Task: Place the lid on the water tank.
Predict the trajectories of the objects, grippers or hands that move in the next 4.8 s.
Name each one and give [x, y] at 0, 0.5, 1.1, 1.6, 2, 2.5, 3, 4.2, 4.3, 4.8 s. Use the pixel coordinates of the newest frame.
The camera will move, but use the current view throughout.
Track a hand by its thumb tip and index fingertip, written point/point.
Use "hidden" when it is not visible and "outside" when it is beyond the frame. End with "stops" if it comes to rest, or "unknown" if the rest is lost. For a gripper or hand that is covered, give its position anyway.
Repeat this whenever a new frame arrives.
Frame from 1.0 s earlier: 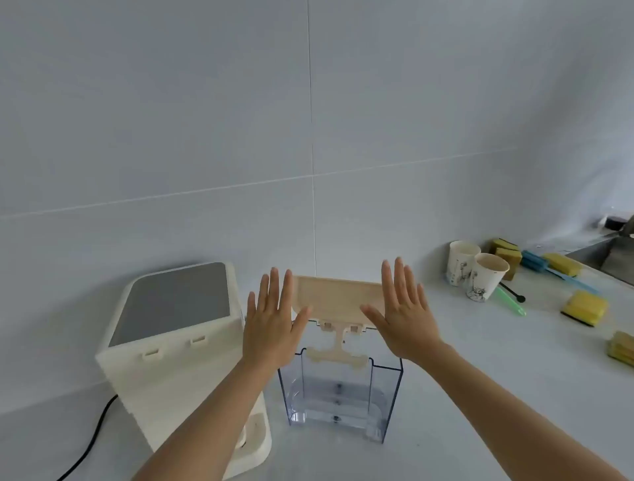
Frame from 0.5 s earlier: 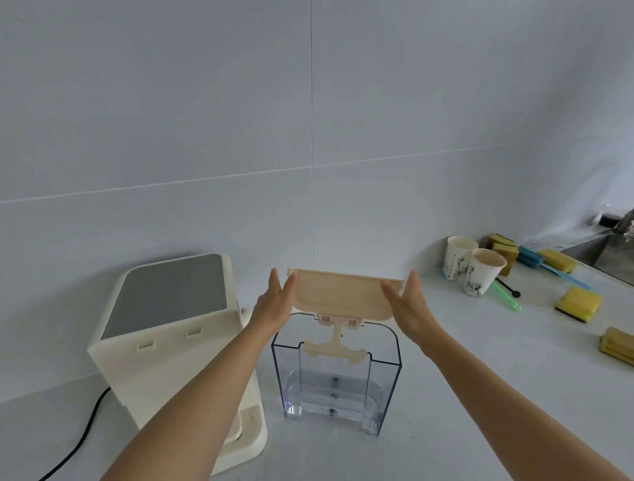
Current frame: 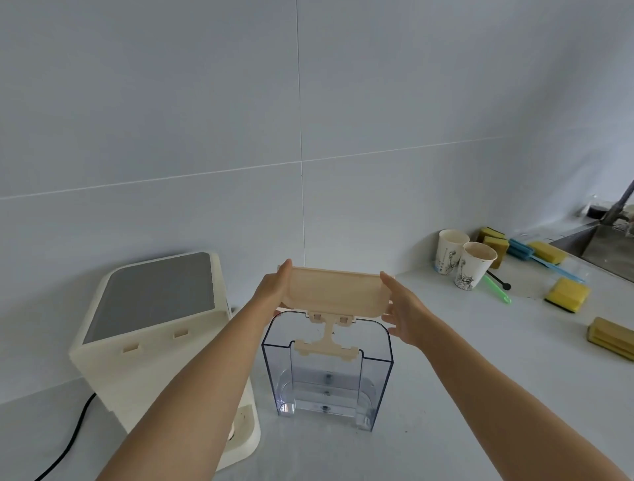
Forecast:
clear water tank with cream hinged lid: [329, 364] [328, 365] [327, 371] [327, 373] [328, 371] [326, 370] [331, 374] [333, 380] [333, 381] [326, 371]
left hand: [289, 261]/[293, 283] [274, 270]/[281, 289] [266, 322]/[276, 312] [265, 332]/[282, 326] [288, 330]/[274, 337] [292, 325]/[285, 336] [305, 304]/[303, 313] [371, 364]/[313, 329] [368, 364]/[313, 328] [343, 373]/[312, 337]
right hand: [375, 273]/[376, 291] [376, 279]/[370, 293] [373, 338]/[384, 307] [378, 340]/[386, 312] [363, 317]/[362, 307] [359, 333]/[354, 334] [335, 357]/[352, 360] [298, 304]/[289, 299] [299, 306]/[291, 300] [323, 299]/[318, 295]

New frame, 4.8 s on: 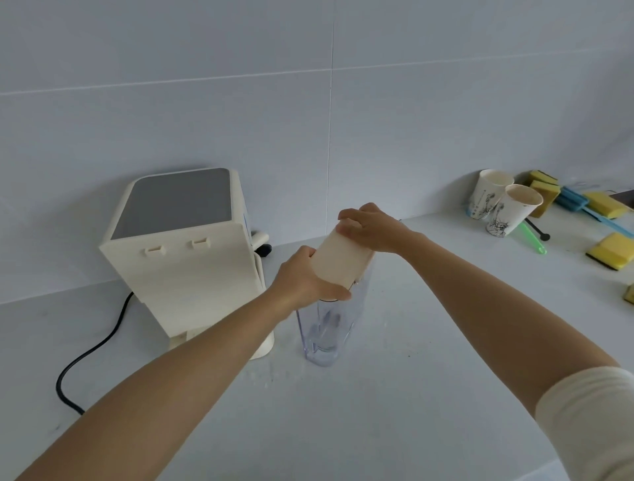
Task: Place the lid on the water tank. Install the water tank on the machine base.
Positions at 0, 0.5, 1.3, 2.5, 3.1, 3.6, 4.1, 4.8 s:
clear water tank with cream hinged lid: [337, 292] [338, 286] [343, 286] [293, 282] [182, 262] [179, 270] [185, 289] [189, 294]
left hand: [353, 292]/[326, 258] [313, 277]/[300, 243] [323, 295]/[306, 250] [269, 304]/[255, 275] [149, 287]/[137, 254] [145, 298]/[141, 269] [155, 317]/[148, 286] [163, 319]/[150, 288]
right hand: [341, 222]/[337, 220] [365, 238]/[372, 219] [370, 291]/[390, 246] [318, 302]/[337, 258] [215, 285]/[231, 243] [209, 293]/[233, 248] [212, 308]/[233, 256] [215, 311]/[239, 259]

